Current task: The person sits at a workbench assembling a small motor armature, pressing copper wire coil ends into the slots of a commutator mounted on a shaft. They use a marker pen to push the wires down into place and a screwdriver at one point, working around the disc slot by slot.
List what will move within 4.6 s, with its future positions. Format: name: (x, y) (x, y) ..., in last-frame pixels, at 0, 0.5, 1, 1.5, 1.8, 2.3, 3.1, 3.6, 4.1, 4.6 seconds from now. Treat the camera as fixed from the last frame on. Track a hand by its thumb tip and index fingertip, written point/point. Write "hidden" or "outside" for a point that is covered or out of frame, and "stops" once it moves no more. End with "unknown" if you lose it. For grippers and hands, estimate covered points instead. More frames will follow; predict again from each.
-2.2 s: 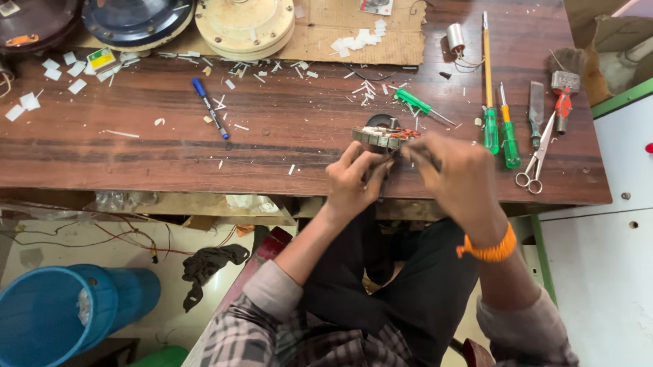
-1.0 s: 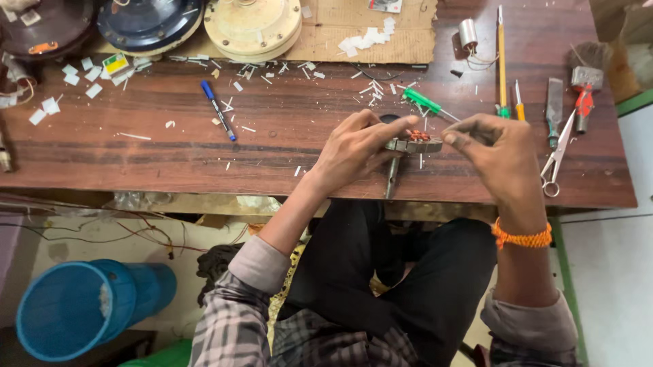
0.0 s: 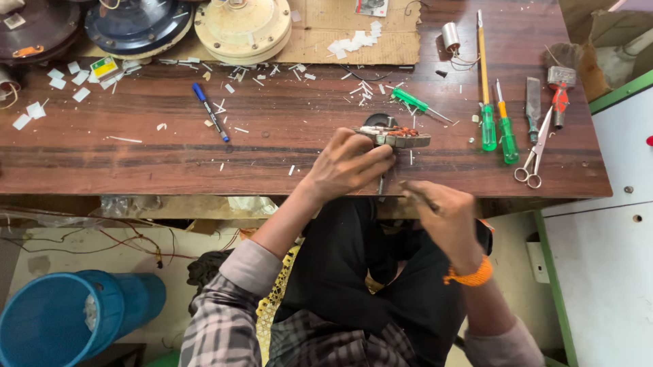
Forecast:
left hand: (377, 168)/(390, 159) (394, 157)/(385, 157) (397, 148)/(397, 151) (391, 153)/(405, 109) (390, 156)/(397, 123) (382, 170)/(399, 162) (393, 157)/(390, 158) (398, 147)/(395, 151) (388, 148)/(410, 107) (387, 156)/(397, 126)
right hand: (408, 191)/(407, 181) (402, 124)/(407, 121) (429, 109)/(433, 103) (441, 125)/(444, 120) (410, 170)/(414, 163) (398, 184)/(396, 177) (404, 122)/(411, 118) (418, 106)/(425, 102) (434, 109)/(440, 108) (405, 165)/(411, 158)

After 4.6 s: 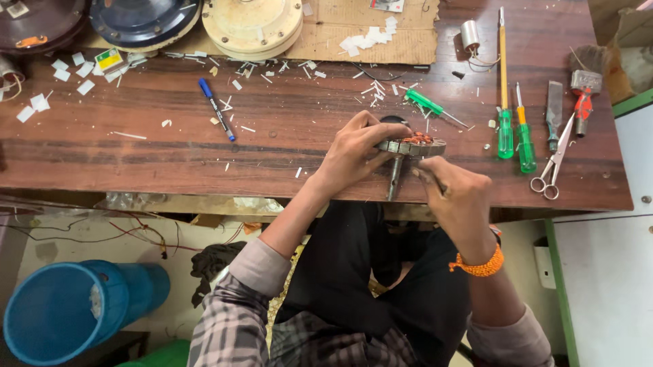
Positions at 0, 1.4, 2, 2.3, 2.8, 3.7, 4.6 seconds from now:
blue marker pen: (217, 111) (217, 111) (217, 111) (216, 115) (235, 142) (263, 239) (473, 164)
blue marker cap: (205, 88) (205, 88) (205, 88) (202, 91) (210, 103) (276, 217) (370, 146)
left hand: (396, 156)/(408, 126) (389, 162)/(411, 138) (316, 108)/(311, 81) (231, 91)/(183, 47) (224, 115)/(207, 75) (285, 229)/(294, 206) (409, 162)/(415, 141)
right hand: (415, 167)/(421, 159) (414, 190)/(409, 184) (419, 179)/(421, 180) (430, 187)/(433, 183) (327, 244)/(325, 229) (549, 357)/(542, 346) (426, 160)/(431, 150)

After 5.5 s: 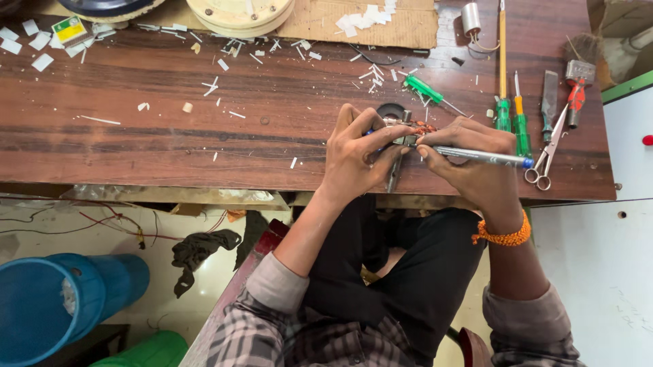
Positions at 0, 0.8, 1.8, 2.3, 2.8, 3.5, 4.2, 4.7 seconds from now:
blue marker pen: (469, 154) (501, 191) (437, 211) (411, 217) (410, 230) (247, 94) (255, 91) (255, 91)
blue marker cap: (368, 134) (369, 159) (369, 202) (369, 220) (370, 233) (228, 110) stops
small green-handled screwdriver: (428, 92) (428, 92) (428, 92) (428, 92) (428, 92) (428, 92) (433, 89) (506, 189)
left hand: (404, 148)/(411, 128) (375, 161)/(390, 118) (364, 205)/(384, 192) (368, 235)/(370, 221) (361, 239)/(358, 238) (229, 108)/(224, 87) (375, 188)/(385, 144) (392, 219)/(400, 168)
right hand: (421, 148)/(426, 138) (440, 170)/(453, 156) (404, 206)/(401, 195) (374, 220)/(379, 216) (382, 224)/(386, 223) (390, 159)/(390, 165) (431, 109)/(433, 78) (483, 223)/(500, 216)

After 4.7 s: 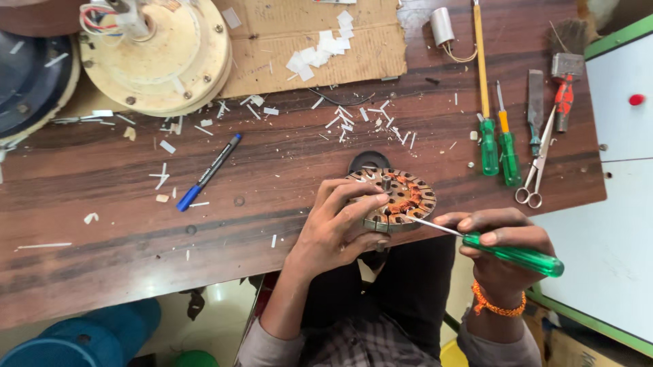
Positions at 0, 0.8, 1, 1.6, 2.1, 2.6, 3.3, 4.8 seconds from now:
slotted motor armature with copper coils and shaft: (390, 200) (393, 197) (391, 198) (390, 196) (389, 195) (393, 193) (391, 184) (388, 177)
small green-handled screwdriver: (500, 250) (466, 256) (465, 251) (451, 234) (435, 254) (485, 284) (433, 245) (416, 226)
left hand: (385, 240)/(385, 195) (394, 231)/(397, 184) (390, 227)/(394, 180) (378, 218)/(401, 193) (382, 213)/(399, 191) (379, 211)/(399, 186) (384, 192)/(389, 169) (381, 175)/(389, 154)
right hand: (476, 239)/(493, 231) (432, 242)/(445, 229) (433, 240)/(439, 226) (422, 227)/(422, 206) (415, 232)/(414, 216) (440, 255)/(456, 244) (399, 215)/(414, 213) (393, 200)/(405, 195)

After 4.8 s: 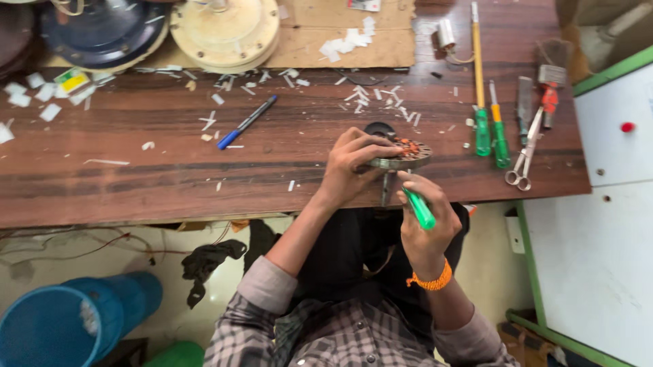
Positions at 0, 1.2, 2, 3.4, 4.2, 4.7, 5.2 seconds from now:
slotted motor armature with copper coils and shaft: (395, 154) (374, 138) (367, 140) (377, 130) (387, 132) stops
small green-handled screwdriver: (417, 206) (451, 126) stops
left hand: (390, 170)/(398, 148) (351, 149)/(372, 128) (330, 159)/(338, 135) (377, 158)/(375, 153) (383, 147)/(384, 149) (381, 149)/(393, 103) (382, 149)/(388, 123)
right hand: (399, 188)/(409, 182) (409, 154)/(408, 149) (385, 160)/(388, 156) (395, 149)/(405, 142) (410, 105)/(415, 102) (422, 113)/(429, 107) (402, 158)/(404, 150)

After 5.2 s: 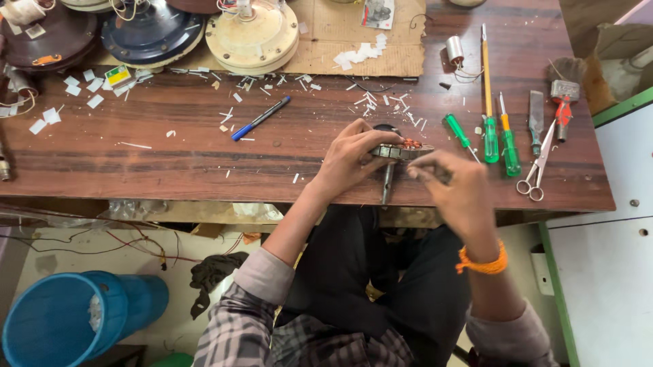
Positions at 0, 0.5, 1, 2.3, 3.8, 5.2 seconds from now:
left hand: (394, 163)/(400, 136) (380, 172)/(405, 160) (391, 168)/(396, 161) (402, 164)/(412, 121) (399, 167)/(392, 166) (395, 165)/(402, 134)
right hand: (414, 171)/(416, 164) (404, 183)/(401, 178) (425, 186)/(424, 178) (430, 129)/(437, 130) (418, 155)/(423, 148) (424, 170)/(426, 164)

